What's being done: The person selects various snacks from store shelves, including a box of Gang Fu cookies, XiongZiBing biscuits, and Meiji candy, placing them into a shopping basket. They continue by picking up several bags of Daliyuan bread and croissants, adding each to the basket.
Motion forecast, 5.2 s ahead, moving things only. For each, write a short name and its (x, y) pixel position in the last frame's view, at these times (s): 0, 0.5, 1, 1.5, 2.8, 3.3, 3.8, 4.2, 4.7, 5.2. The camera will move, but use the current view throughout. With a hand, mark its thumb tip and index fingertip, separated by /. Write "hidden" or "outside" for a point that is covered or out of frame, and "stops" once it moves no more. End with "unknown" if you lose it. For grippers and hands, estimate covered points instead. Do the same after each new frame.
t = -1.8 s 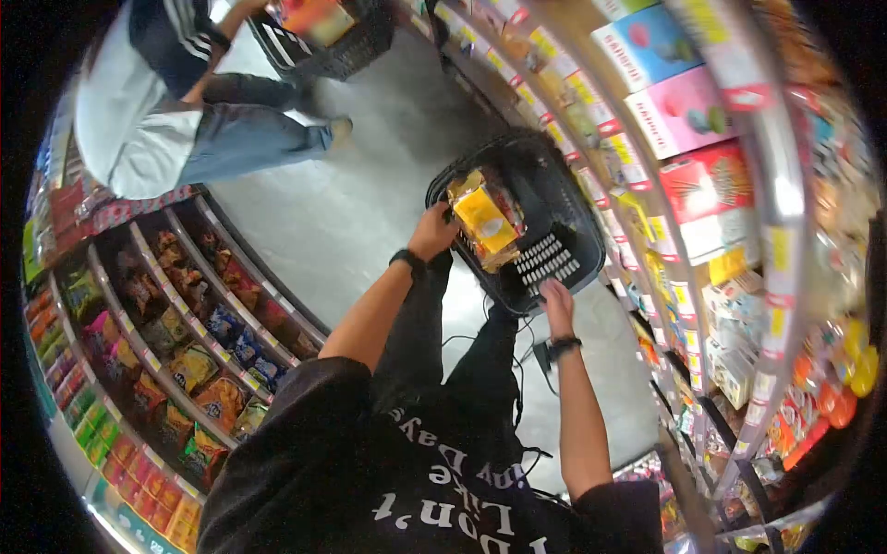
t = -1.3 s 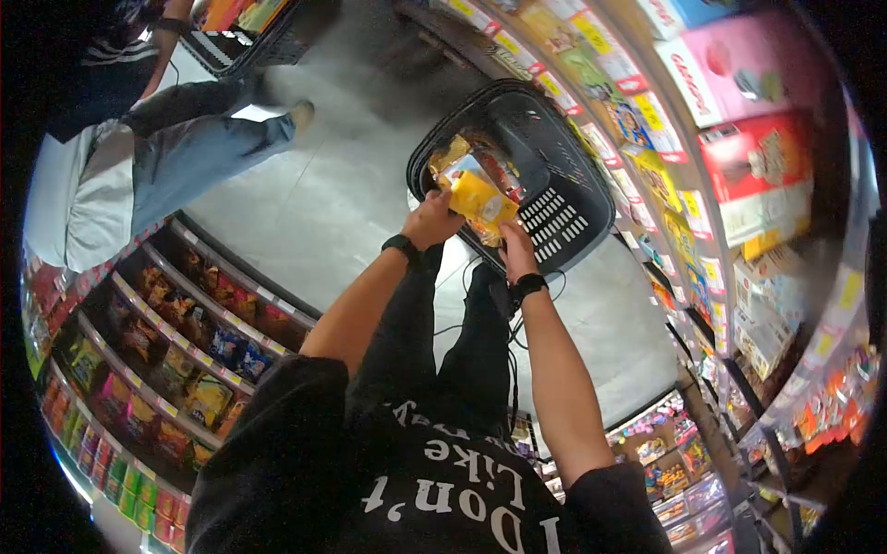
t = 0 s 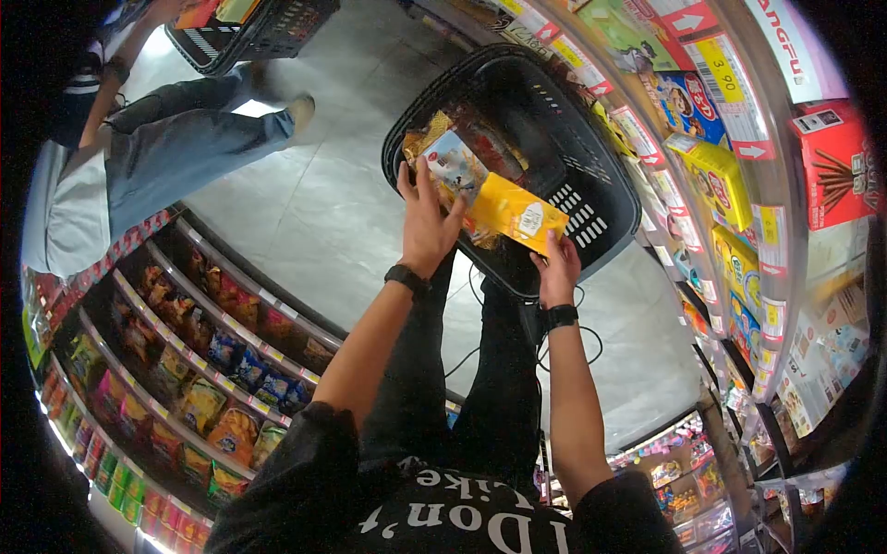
yellow biscuit box: (520, 215) (588, 331) (715, 533) (815, 444) (833, 302) stops
light blue biscuit box: (455, 166) (455, 166) (455, 166) (455, 166) (470, 174) (470, 172) (477, 273) (560, 446) outside outside
left hand: (461, 194)/(424, 158) (534, 307)/(539, 282) (675, 526)/(682, 499) (776, 453)/(779, 425) (473, 209)/(464, 190) (440, 173)/(436, 140) (427, 291)/(425, 261) outside/(576, 532) outside unknown
right hand: (553, 232)/(551, 231) (635, 323)/(636, 301) (734, 517)/(766, 484) (760, 466)/(809, 425) (709, 358)/(748, 331) (493, 197)/(489, 192) (511, 348)/(520, 316) (564, 526)/(586, 507) outside unknown

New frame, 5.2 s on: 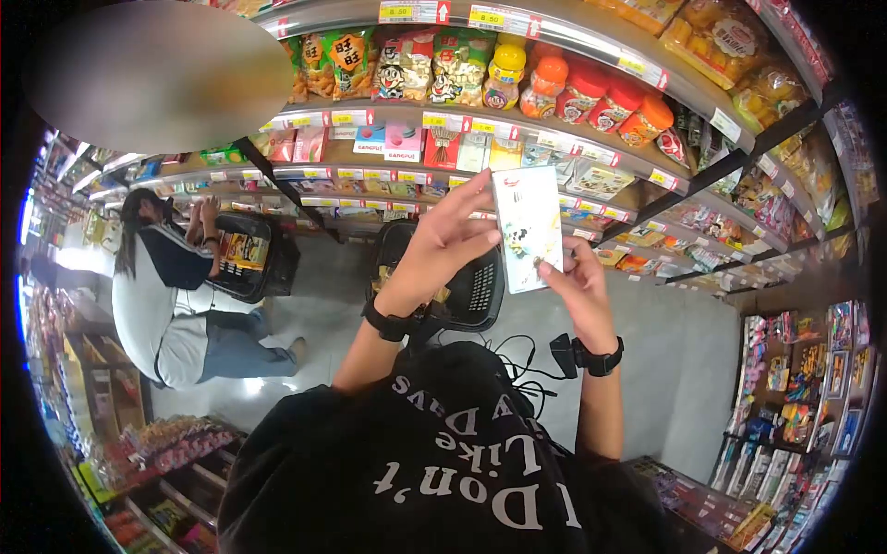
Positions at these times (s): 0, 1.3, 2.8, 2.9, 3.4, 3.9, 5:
light blue biscuit box: (528, 229) hidden (535, 156) stops
gold bag of mini bread rolls: (404, 285) (404, 285) (404, 285) (404, 285) (389, 285) (390, 288) (638, 216)
left hand: (497, 237)/(489, 172) (550, 165)/(547, 158) (399, 320)/(397, 322) (397, 323)/(395, 325) (404, 309)/(400, 313) (404, 304)/(404, 308) (589, 234)/(574, 205)
right hand: (543, 267)/(551, 243) (564, 189)/(578, 165) (489, 265)/(491, 266) (468, 282)/(470, 279) (410, 301)/(418, 284) (422, 303)/(423, 288) (625, 277)/(638, 229)

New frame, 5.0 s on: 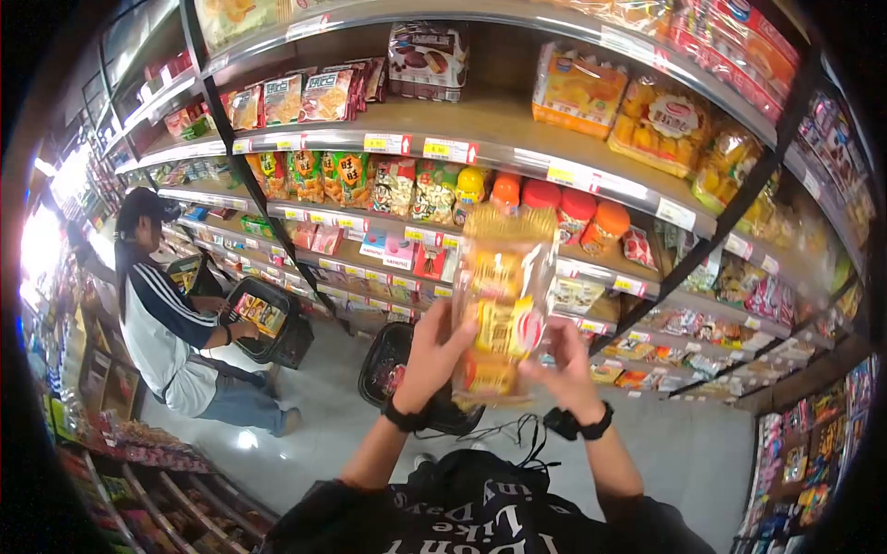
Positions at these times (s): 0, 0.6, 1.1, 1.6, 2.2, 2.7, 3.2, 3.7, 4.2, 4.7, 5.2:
gold bag of mini bread rolls: (502, 305) (480, 235) (377, 273) (348, 231) (536, 132) (554, 113) (579, 121) (762, 227) (817, 225) (811, 209) (805, 202)
left hand: (473, 324)/(470, 302) (472, 321)/(469, 236) (404, 271)/(401, 230) (377, 264)/(381, 245) (554, 185)/(548, 164) (543, 160)/(547, 161) (552, 169)/(550, 148) (710, 247)/(687, 178) (788, 242)/(783, 198) (799, 233)/(784, 182) (797, 250)/(800, 215)
right hand: (519, 367)/(540, 324) (564, 309)/(586, 248) (614, 284)/(620, 224) (569, 353)/(584, 299) (617, 194)/(636, 164) (613, 177)/(631, 158) (624, 187)/(647, 169) (771, 288)/(790, 273) (823, 246)/(822, 239) (814, 215)/(815, 207) (804, 219)/(803, 217)

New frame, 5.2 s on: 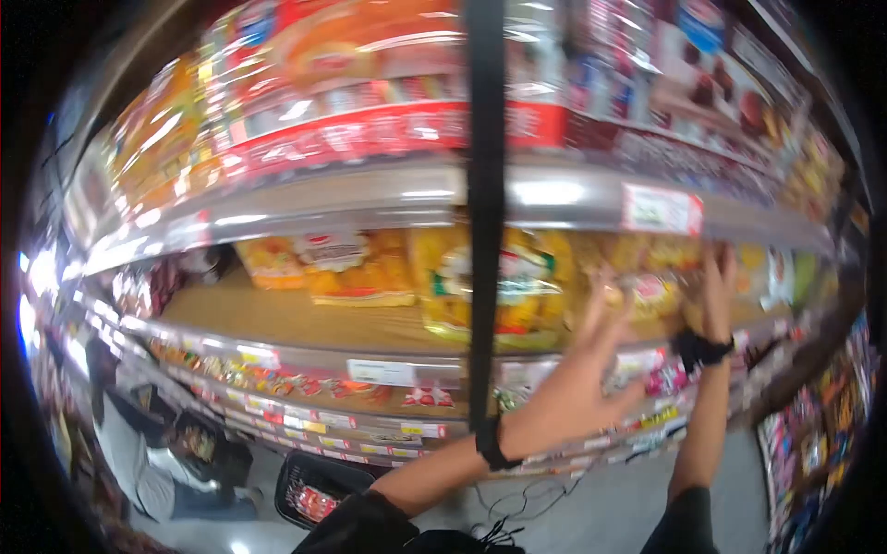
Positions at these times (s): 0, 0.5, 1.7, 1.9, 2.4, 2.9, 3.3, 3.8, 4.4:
red bag of cakes: (315, 504) (315, 504) (310, 502) (318, 507) (281, 487) (234, 466) (205, 432) (201, 377) (187, 349)
left hand: (638, 370)/(636, 294) (275, 494)/(283, 490) (302, 509)/(304, 513) (315, 512)/(316, 514) (267, 495)/(269, 494) (215, 466)/(212, 452) (172, 436)/(165, 398) (152, 367)/(161, 346) (138, 367)/(137, 320)
right hand: (706, 247)/(706, 241) (648, 436)/(643, 419) (315, 500)/(327, 492) (312, 498)/(326, 493) (281, 484)/(289, 479) (239, 476)/(249, 458) (208, 456)/(219, 417) (187, 387)/(206, 372) (182, 385)/(197, 349)

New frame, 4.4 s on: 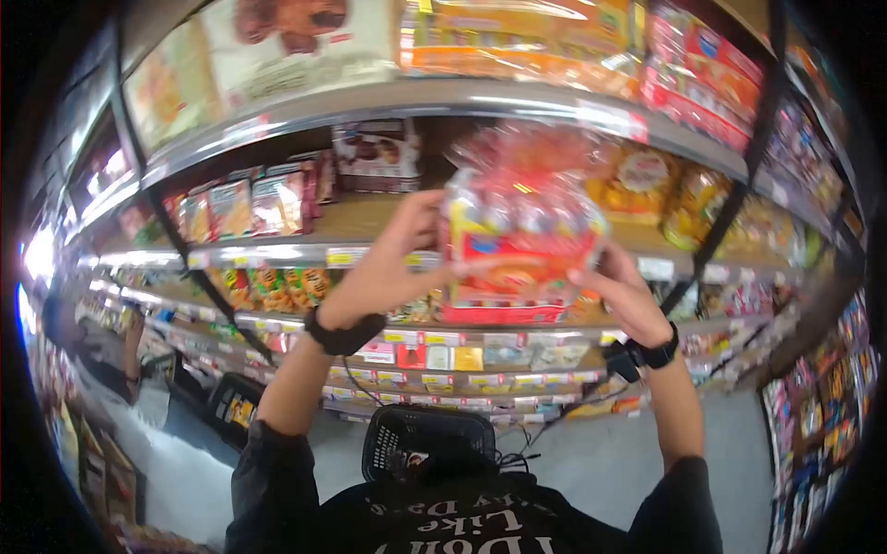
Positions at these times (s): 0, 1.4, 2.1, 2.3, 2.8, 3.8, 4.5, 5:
red bag of cakes: (524, 242) (450, 166) (459, 162) (470, 156) stops
brown and white chocolate pie bag: (417, 460) (417, 460) (417, 460) (417, 460) (417, 460) (414, 469) (398, 430) (368, 277)
left hand: (466, 266)/(454, 195) (414, 159)/(406, 141) (403, 166)/(384, 132) (409, 176)/(387, 145) (326, 394)/(332, 394) (399, 482)/(401, 484) (379, 442)/(361, 424) (316, 311)/(292, 279)
right hand: (574, 275)/(571, 237) (486, 194)/(498, 169) (494, 191)/(515, 187) (492, 192)/(512, 200) (468, 368)/(482, 375) (411, 466)/(417, 451) (403, 436)/(418, 414) (383, 328)/(409, 292)

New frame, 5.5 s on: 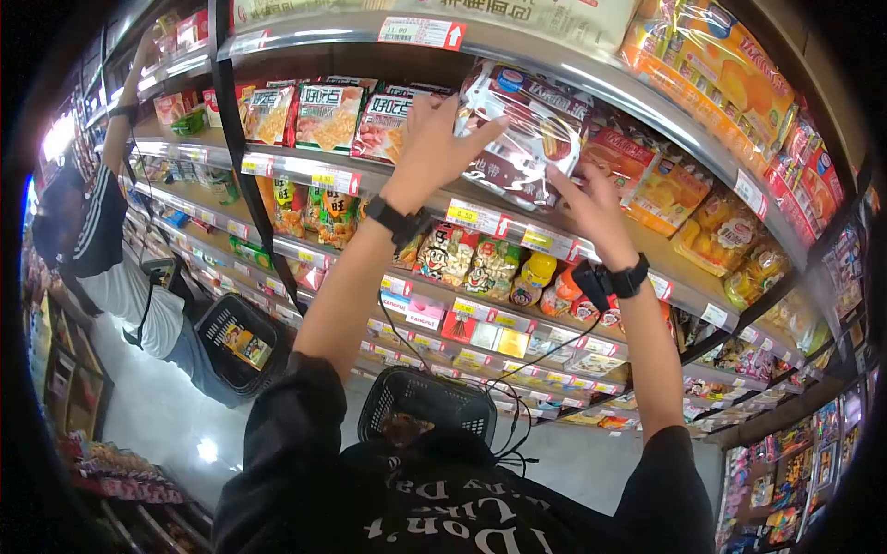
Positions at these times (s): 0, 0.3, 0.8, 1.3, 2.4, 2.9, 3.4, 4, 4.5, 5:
brown and white chocolate pie bag: (524, 136) (514, 131) (507, 134) (502, 150) hidden hidden hidden (505, 146) stops
clear pastry bag with purple label: (406, 428) (406, 428) (406, 428) (406, 428) (406, 428) (398, 430) (422, 426) (547, 463) (632, 524) (599, 507)
left hand: (497, 130)/(469, 106) (487, 132)/(461, 106) (478, 143)/(448, 114) (393, 211)/(379, 195) (398, 436)/(398, 440) (408, 431)/(409, 433) (404, 434)/(403, 439) (457, 462)/(459, 450) (626, 537)/(618, 524) (590, 524)/(585, 508)
right hand: (553, 172)/(556, 171) (537, 170)/(553, 164) (533, 184)/(548, 183) (533, 185)/(543, 184) (425, 408)/(430, 410) (412, 441)/(416, 432) (434, 430)/(441, 423) (562, 480)/(572, 468) (637, 541)/(649, 523) (619, 544)/(631, 517)

